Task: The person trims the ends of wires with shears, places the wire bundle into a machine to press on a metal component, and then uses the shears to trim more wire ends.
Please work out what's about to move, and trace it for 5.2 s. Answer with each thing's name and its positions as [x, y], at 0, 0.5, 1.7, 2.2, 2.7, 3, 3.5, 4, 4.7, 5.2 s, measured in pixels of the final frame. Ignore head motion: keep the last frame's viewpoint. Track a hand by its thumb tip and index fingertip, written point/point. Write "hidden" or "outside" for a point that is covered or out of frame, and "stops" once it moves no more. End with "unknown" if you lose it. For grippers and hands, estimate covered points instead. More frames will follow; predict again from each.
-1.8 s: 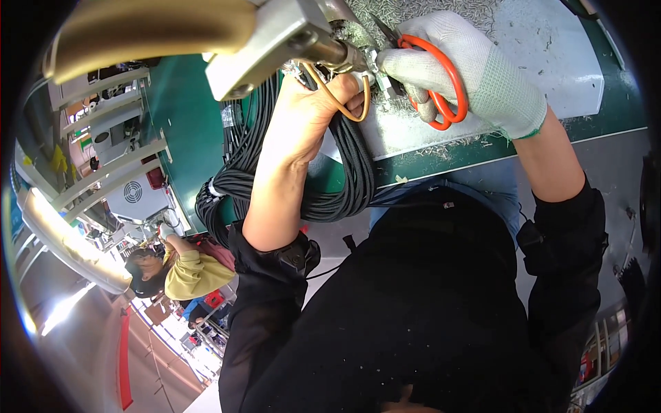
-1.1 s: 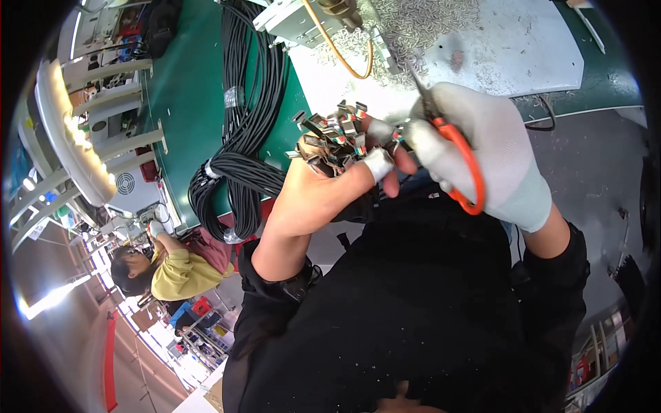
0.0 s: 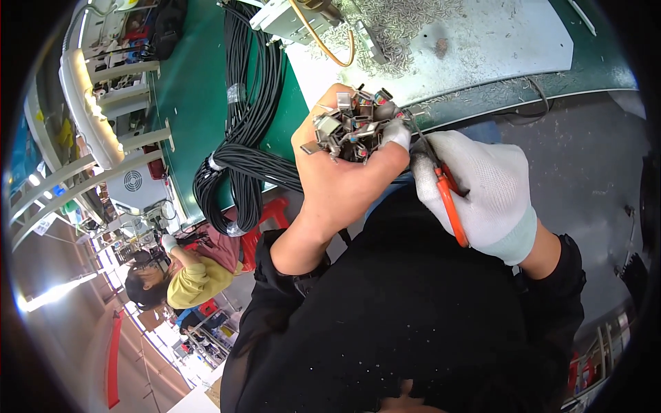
orange-handled shears: [442, 180] [439, 155] [435, 165] [429, 167] [454, 96] [404, 40] [399, 32] [401, 32] [430, 223] [421, 211]
bundle of black cables with metal connectors: [351, 126] [350, 118] [350, 124] [352, 129] [309, 90] [316, 61] [322, 66] [323, 67] [345, 183] [342, 175]
left hand: [401, 133]/[381, 107] [397, 131]/[381, 116] [397, 136]/[385, 117] [398, 136]/[392, 122] [338, 78]/[344, 80] [350, 48]/[347, 54] [350, 52]/[347, 54] [352, 52]/[352, 56] [357, 217]/[365, 197] [361, 202]/[365, 182]
right hand: [423, 170]/[425, 147] [419, 162]/[418, 147] [417, 164]/[415, 144] [409, 161]/[411, 145] [423, 94]/[428, 103] [377, 36]/[391, 49] [364, 30]/[381, 45] [370, 30]/[386, 45] [409, 243]/[428, 251] [405, 242]/[413, 245]

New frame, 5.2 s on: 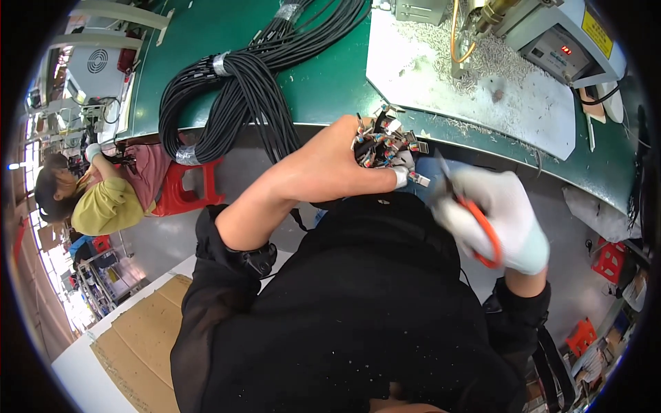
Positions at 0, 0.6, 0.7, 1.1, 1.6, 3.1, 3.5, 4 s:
orange-handled shears: [465, 206] [501, 203] [483, 184] [488, 182] [480, 181] [480, 190] [491, 183] [462, 188]
bundle of black cables with metal connectors: [382, 145] [410, 144] [437, 152] [450, 160] [403, 130] [402, 147] [422, 142] [410, 128]
left hand: [392, 178]/[399, 162] [424, 149]/[419, 146] [432, 179]/[433, 166] [446, 173]/[449, 150] [428, 150]/[439, 145] [426, 163]/[434, 160] [447, 169]/[450, 157] [452, 148]/[444, 136]
right hand: [442, 229]/[440, 235] [479, 178]/[478, 174] [474, 153]/[470, 146] [485, 153]/[477, 154] [473, 155]/[466, 156] [459, 163]/[466, 158] [473, 173]/[464, 169] [464, 173]/[473, 156]

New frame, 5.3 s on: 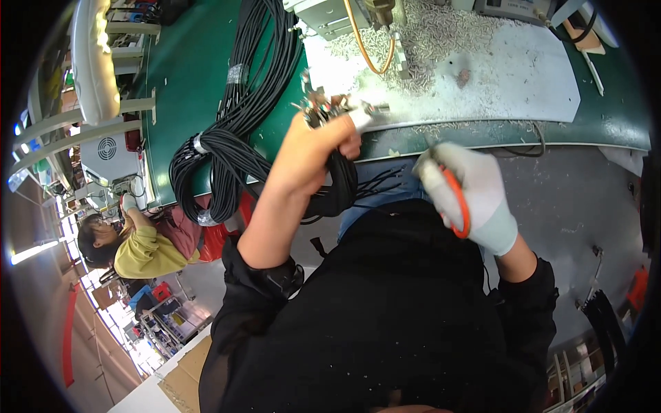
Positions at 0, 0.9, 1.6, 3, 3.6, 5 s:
orange-handled shears: [448, 184] [432, 54] [436, 56] [429, 179] [401, 158] [487, 168]
bundle of black cables with metal connectors: [328, 116] [338, 61] [345, 65] [371, 167] [378, 186] [357, 157]
left hand: [366, 119]/[364, 119] [375, 63]/[370, 50] [386, 61]/[369, 66] [397, 190]/[405, 127] [390, 200]/[398, 111] [383, 162]/[392, 125]
right hand: [420, 169]/[422, 178] [405, 46]/[421, 68] [413, 69]/[419, 71] [416, 153]/[411, 144] [383, 162]/[379, 138] [457, 164]/[472, 161]

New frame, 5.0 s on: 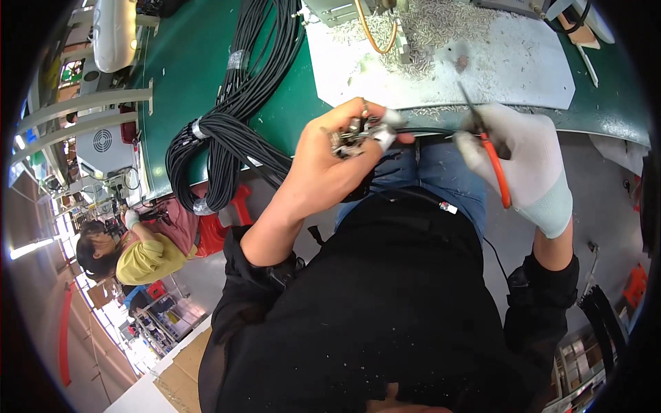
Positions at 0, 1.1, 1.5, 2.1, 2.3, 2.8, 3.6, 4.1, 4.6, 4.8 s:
orange-handled shears: [486, 145] [474, 156] [464, 159] [437, 180] [482, 182] [444, 151] [435, 174] [435, 166] [469, 109] [444, 58]
bundle of black cables with metal connectors: [357, 136] [380, 148] [383, 133] [321, 134] [355, 134] [360, 133] [379, 153] [372, 132] [329, 81] [336, 52]
left hand: [384, 141]/[392, 105] [386, 142]/[399, 120] [407, 149]/[417, 131] [358, 136]/[360, 118] [379, 144]/[386, 124] [399, 142]/[396, 124] [403, 153]/[404, 130] [405, 139]/[397, 122] [356, 72]/[362, 66] [365, 40]/[367, 37]
right hand: [457, 140]/[471, 139] [462, 149]/[465, 141] [437, 170]/[445, 167] [429, 174]/[434, 162] [459, 170]/[460, 163] [424, 136]/[429, 115] [420, 160]/[422, 142] [430, 142]/[434, 132] [448, 90]/[446, 110] [419, 39]/[425, 56]

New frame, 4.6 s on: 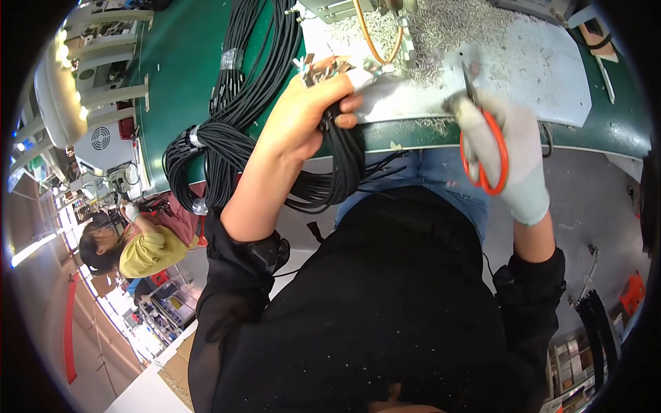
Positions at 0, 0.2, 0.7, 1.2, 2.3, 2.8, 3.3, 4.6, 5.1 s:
orange-handled shears: [481, 129] [458, 67] [446, 43] [448, 44] [472, 208] [483, 225] [465, 210] [479, 171] [456, 187]
bundle of black cables with metal connectors: [330, 88] [338, 56] [342, 39] [349, 48] [346, 142] [345, 158] [387, 162] [379, 143] [384, 140]
left hand: [360, 79]/[366, 71] [371, 42]/[373, 38] [387, 41]/[380, 36] [395, 50]/[378, 46] [377, 168]/[384, 145] [376, 189]/[381, 165] [394, 180]/[398, 153] [419, 160]/[427, 146] [424, 143]/[424, 126]
right hand: [461, 107]/[456, 125] [432, 45]/[438, 63] [415, 29]/[434, 57] [414, 30]/[433, 61] [448, 218]/[455, 233] [447, 240]/[448, 247] [429, 184]/[435, 192] [448, 162]/[453, 143] [453, 172]/[463, 148]

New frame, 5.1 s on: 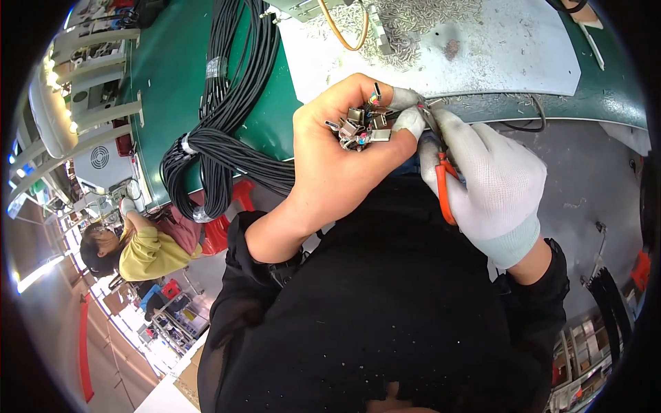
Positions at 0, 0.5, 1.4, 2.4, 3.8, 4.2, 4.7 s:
orange-handled shears: [442, 165] [461, 169] [434, 143] [418, 26] [488, 95] [539, 150] [469, 145]
bundle of black cables with metal connectors: [362, 126] [379, 142] [350, 102] [317, 47] [286, 85] [296, 111] [359, 134]
left hand: [403, 124]/[400, 107] [422, 133]/[423, 99] [392, 102]/[389, 84] [360, 30]/[354, 25] [294, 60]/[303, 52] [298, 86]/[324, 67] [389, 134]/[403, 116]
right hand: [437, 151]/[444, 124] [433, 153]/[442, 142] [405, 140]/[417, 135] [381, 10]/[409, 44] [468, 64]/[461, 82] [519, 138]/[524, 132] [428, 128]/[430, 125]

